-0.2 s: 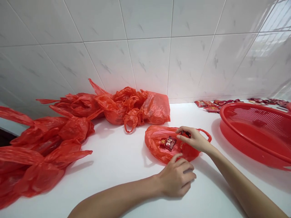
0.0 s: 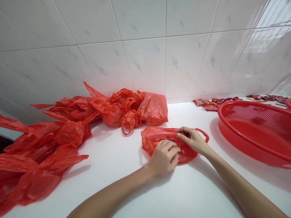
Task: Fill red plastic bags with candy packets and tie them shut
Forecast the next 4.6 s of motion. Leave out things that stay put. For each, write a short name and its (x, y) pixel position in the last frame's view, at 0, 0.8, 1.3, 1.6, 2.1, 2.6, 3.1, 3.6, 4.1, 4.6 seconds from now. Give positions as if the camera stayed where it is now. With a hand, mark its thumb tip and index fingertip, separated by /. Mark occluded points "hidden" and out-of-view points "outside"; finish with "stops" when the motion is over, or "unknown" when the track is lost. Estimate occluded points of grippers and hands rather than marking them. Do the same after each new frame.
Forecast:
dark candy packet with white print: (171, 143) (180, 135) (176, 137) (177, 137) (176, 135) (176, 136) (175, 138) (177, 139) (177, 142) (177, 148)
red candy packet with gold emblem: (161, 143) (160, 140) (164, 136) (167, 137) (167, 137) (166, 138) hidden hidden hidden hidden
small red candy packet: (186, 134) (176, 146) stops
left hand: (177, 154)/(181, 153) (158, 142)/(162, 135) (163, 138)/(168, 129) (167, 139)/(170, 130) (168, 140)/(171, 135) (169, 141)/(173, 135) (170, 139)/(173, 140) (175, 145)/(178, 146) (178, 147)/(180, 146) (176, 144)/(177, 147)
right hand: (177, 133)/(176, 135) (179, 137)/(173, 129) (174, 137)/(172, 128) (174, 138)/(172, 130) (174, 138)/(174, 133) (175, 139)/(172, 130) (177, 133)/(176, 136) (178, 134)/(180, 138) (178, 134)/(181, 141) (175, 138)/(180, 146)

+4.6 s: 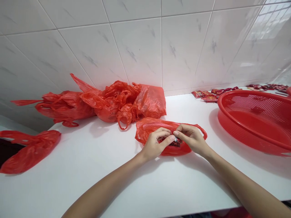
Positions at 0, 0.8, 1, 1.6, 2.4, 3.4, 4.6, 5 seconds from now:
dark candy packet with white print: (176, 142) (168, 136) (167, 137) (171, 130) (162, 144) stops
red candy packet with gold emblem: hidden hidden hidden (158, 128) (169, 130) (172, 127) stops
left hand: (174, 137)/(176, 140) (167, 129)/(169, 137) (169, 128)/(168, 139) (160, 125)/(164, 123) (171, 136)/(170, 128) (170, 133)/(171, 127) (169, 133)/(170, 130) (172, 137)/(171, 130)
right hand: (173, 132)/(179, 139) (169, 139)/(175, 143) (169, 141)/(175, 146) (174, 133)/(178, 138) (175, 129)/(174, 135) (178, 127)/(179, 135) stops

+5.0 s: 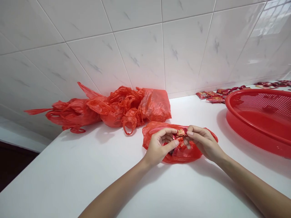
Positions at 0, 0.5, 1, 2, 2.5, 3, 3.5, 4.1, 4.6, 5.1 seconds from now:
red plastic bag with handles: (177, 148) (177, 148) (177, 148) (177, 148) (177, 148) (181, 141) (178, 142) (171, 145) hidden hidden
dark candy packet with white print: (171, 151) (171, 151) (171, 151) (171, 151) (172, 150) (173, 137) (173, 137) hidden hidden hidden
left hand: (180, 142)/(178, 134) (177, 138)/(177, 133) (177, 133)/(177, 135) (173, 131)/(175, 135) (171, 146)/(176, 147) (170, 149)/(176, 147) (150, 135)/(151, 117) (132, 105)/(126, 93) (126, 80)/(121, 67) (174, 101)/(178, 70)
right hand: (187, 132)/(189, 140) (186, 130)/(190, 139) (182, 136)/(183, 138) (183, 131)/(183, 137) (200, 120)/(200, 124) (198, 138)/(195, 125) (200, 128)/(194, 118) (209, 97)/(208, 78) (210, 72)/(208, 43) (187, 95)/(177, 72)

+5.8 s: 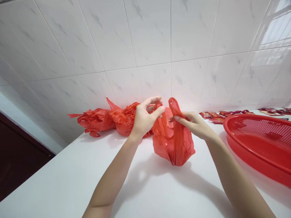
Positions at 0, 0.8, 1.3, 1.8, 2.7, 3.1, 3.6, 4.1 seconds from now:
red plastic bag with handles: (173, 142) (178, 138) (177, 135) (176, 136) (176, 146) (172, 144) (170, 146) (175, 153)
left hand: (165, 107)/(162, 99) (156, 136)/(142, 113) (157, 126)/(156, 125) (156, 126)/(152, 117) unknown
right hand: (173, 116)/(170, 123) (191, 103)/(186, 109) (194, 100)/(191, 108) (192, 101)/(190, 109) (208, 105)/(191, 113) (188, 104)/(174, 114) (173, 110)/(169, 125) (165, 123)/(172, 137)

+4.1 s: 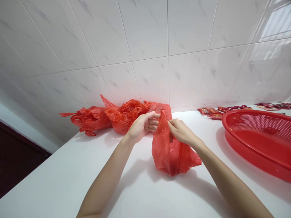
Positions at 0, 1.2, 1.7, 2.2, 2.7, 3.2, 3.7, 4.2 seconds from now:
red plastic bag with handles: (173, 153) (173, 147) (171, 145) (167, 144) (167, 144) (168, 142) (167, 144) (158, 155)
left hand: (157, 112)/(163, 120) (168, 122)/(156, 133) (166, 129)/(169, 127) (162, 123)/(165, 123) (157, 125)/(156, 124) (155, 123)/(154, 123) (168, 124)/(167, 130) (155, 116)/(155, 119)
right hand: (163, 121)/(169, 135) (174, 132)/(173, 132) (173, 132)/(170, 128) (167, 121)/(165, 125) (181, 132)/(182, 137) (192, 124)/(193, 130) (164, 117)/(164, 115) (149, 149)/(161, 143)

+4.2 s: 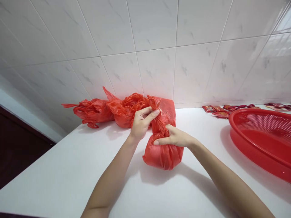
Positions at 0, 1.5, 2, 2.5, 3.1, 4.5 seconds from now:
red plastic bag with handles: (163, 151) (85, 125) (61, 143) (39, 160) stops
crumpled red plastic bag: (140, 123) (140, 123) (140, 123) (140, 123) (140, 124) (137, 115)
left hand: (161, 110)/(160, 114) (41, 97)/(32, 96) unknown
right hand: (154, 144)/(165, 139) (175, 116)/(174, 117) (179, 140)/(179, 141) (180, 155)/(182, 159) stops

